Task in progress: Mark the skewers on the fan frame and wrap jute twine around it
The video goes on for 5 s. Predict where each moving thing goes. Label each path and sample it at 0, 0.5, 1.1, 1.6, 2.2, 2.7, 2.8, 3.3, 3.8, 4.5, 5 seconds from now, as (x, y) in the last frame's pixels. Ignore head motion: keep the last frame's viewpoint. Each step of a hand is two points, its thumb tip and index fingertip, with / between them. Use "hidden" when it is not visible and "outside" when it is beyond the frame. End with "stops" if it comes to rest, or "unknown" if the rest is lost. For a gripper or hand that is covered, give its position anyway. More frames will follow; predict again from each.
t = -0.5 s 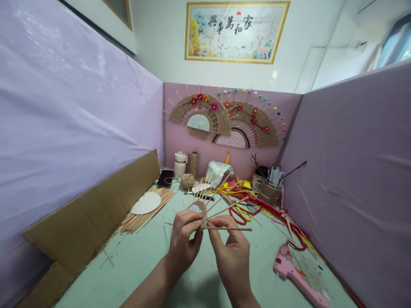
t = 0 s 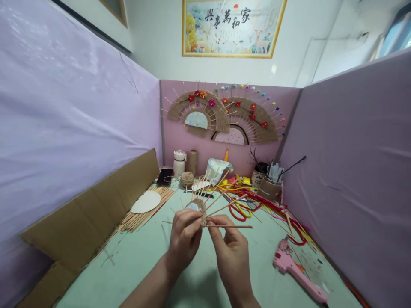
semicircular fan frame with skewers: (197, 209) (198, 212) (198, 214) (189, 207) (201, 203) (198, 201) (197, 201) (199, 202) (198, 202) (199, 203) (204, 203)
left hand: (199, 224)/(203, 222) (200, 224)/(203, 224) (204, 228)/(211, 230) (198, 221)/(205, 221) (206, 225)/(212, 220) (193, 208)/(195, 202) (193, 209)/(195, 200) (197, 211)/(197, 200) (196, 210)/(197, 201) (197, 211)/(198, 205) (195, 207)/(199, 203)
right hand: (210, 222)/(207, 224) (218, 221)/(218, 220) (213, 225)/(214, 229) (205, 229)/(205, 221) (222, 213)/(220, 213) (220, 214)/(219, 214) (219, 214)/(221, 212) (225, 212)/(225, 214) (226, 213)/(230, 214) (222, 213)/(224, 212) (218, 212)/(218, 214)

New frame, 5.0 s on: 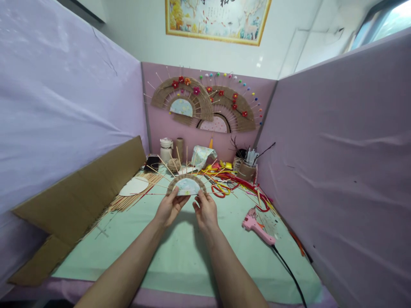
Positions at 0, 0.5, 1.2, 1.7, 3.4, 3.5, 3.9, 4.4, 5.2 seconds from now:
semicircular fan frame with skewers: (187, 183) (182, 190) (184, 217) (190, 220) (192, 206) (176, 190) (181, 208) (188, 217) (192, 219)
pink hot glue gun: (254, 224) (254, 224) (257, 225) (266, 227) stops
left hand: (179, 187)/(183, 184) (173, 193)/(176, 190) (177, 222)/(181, 217) (182, 226)/(185, 217) (195, 216)/(190, 198) (173, 196)/(167, 186) (174, 206)/(180, 195) (190, 232)/(193, 221) (194, 229)/(198, 219)
right hand: (199, 189)/(199, 192) (231, 217)/(231, 215) (264, 233)/(264, 226) (275, 233)/(272, 227) (268, 232)/(266, 228) (266, 232)/(263, 228) (208, 238)/(206, 226) (203, 229)/(197, 226) (203, 229)/(198, 223)

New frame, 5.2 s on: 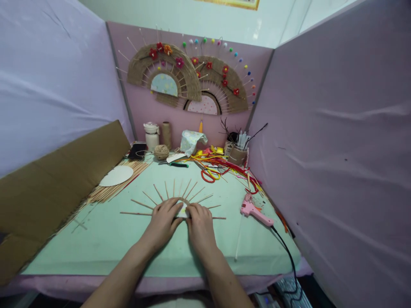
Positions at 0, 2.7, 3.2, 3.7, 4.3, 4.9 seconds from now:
clear plastic ruler: hidden hidden (202, 141) (192, 165) (208, 200) (243, 231)
red marker pen: hidden hidden (212, 137) (205, 161) (232, 197) (303, 231)
right hand: (189, 216)/(184, 210) (202, 162)/(205, 162) (201, 136)/(204, 143) (196, 153)/(198, 159) (222, 181)/(221, 186) (275, 212)/(265, 213)

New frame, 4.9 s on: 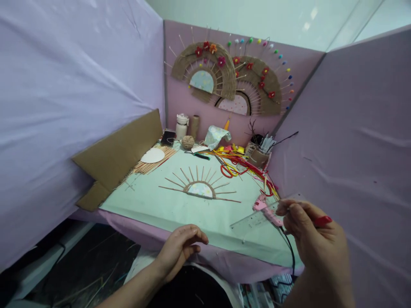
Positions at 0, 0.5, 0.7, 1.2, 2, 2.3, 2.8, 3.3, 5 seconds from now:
pink hot glue gun: (264, 208) (264, 208) (264, 208) (264, 208) (264, 208) (264, 208) (265, 206) (278, 191) (266, 196)
clear plastic ruler: (260, 215) (270, 253) (265, 254) (266, 265) (255, 273) (215, 235) (204, 231) (196, 225) (196, 223)
red marker pen: (311, 223) (340, 264) (332, 263) (336, 271) (315, 268) (238, 220) (281, 208) (288, 207) (274, 217)
left hand: (200, 228)/(201, 237) (214, 248)/(213, 250) (211, 246)/(209, 250) (208, 236)/(207, 245) (217, 260)/(205, 253) (204, 227)/(222, 248) (206, 228)/(207, 235) (200, 226)/(200, 232) (199, 226)/(200, 233)
right hand: (291, 205)/(282, 206) (302, 240)/(290, 241) (293, 242)/(282, 239) (299, 253)/(285, 250) (280, 252)/(270, 249) (224, 219)/(217, 223) (267, 211)/(270, 206) (278, 199)/(275, 201) (265, 202)/(262, 208)

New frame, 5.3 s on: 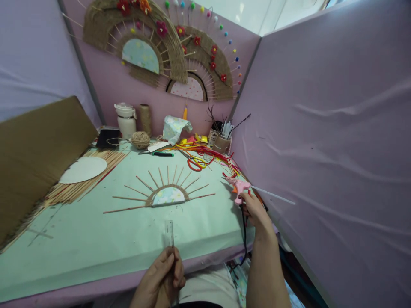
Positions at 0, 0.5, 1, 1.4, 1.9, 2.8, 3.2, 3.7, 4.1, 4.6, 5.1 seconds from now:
clear plastic ruler: (170, 249) (170, 249) (169, 251) (156, 239) (156, 231) (157, 227) (157, 226) (158, 225) (147, 163) (159, 168) (157, 168)
red marker pen: (247, 201) (246, 200) (220, 203) (194, 215) (191, 216) (198, 210) (201, 206) (202, 203) (197, 204) (198, 185) (189, 187)
left hand: (175, 252)/(178, 258) (175, 251)/(178, 257) (169, 249)/(177, 250) (159, 224)/(153, 211) (159, 221)/(151, 205) (157, 222)/(149, 206) (157, 221)/(149, 206) (158, 219)/(150, 205) (158, 163)/(150, 154) (162, 166)/(152, 156) (159, 170)/(155, 162)

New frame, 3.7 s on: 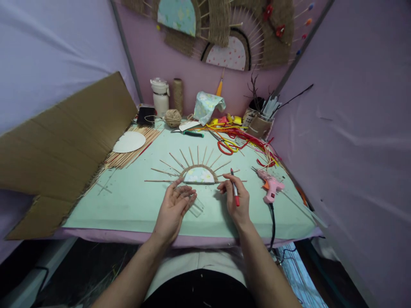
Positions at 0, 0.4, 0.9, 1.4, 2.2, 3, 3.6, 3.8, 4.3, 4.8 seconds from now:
pink hot glue gun: (271, 186) (271, 186) (271, 186) (271, 186) (271, 186) (264, 179) (258, 170) stops
clear plastic ruler: (189, 199) (181, 139) (190, 146) (188, 146) (191, 145) (190, 146) (191, 148) (193, 147) (196, 150) (195, 151)
red marker pen: (234, 187) (229, 186) (231, 168) (220, 168) (289, 175) (279, 185) (211, 170) stops
left hand: (190, 194)/(182, 179) (191, 140)/(184, 130) (193, 144)/(184, 133) (190, 147)/(186, 140) (192, 148)/(190, 140) (190, 148)/(190, 141) (191, 150)/(191, 142) (193, 150)/(194, 143) (195, 153)/(196, 145) (194, 154)/(195, 146)
right hand: (227, 181)/(223, 176) (218, 181)/(218, 178) (223, 163)/(221, 162) (210, 166)/(210, 167) (269, 167)/(277, 173) (261, 176)/(270, 180) (196, 185)/(202, 161) (197, 185)/(202, 167) stops

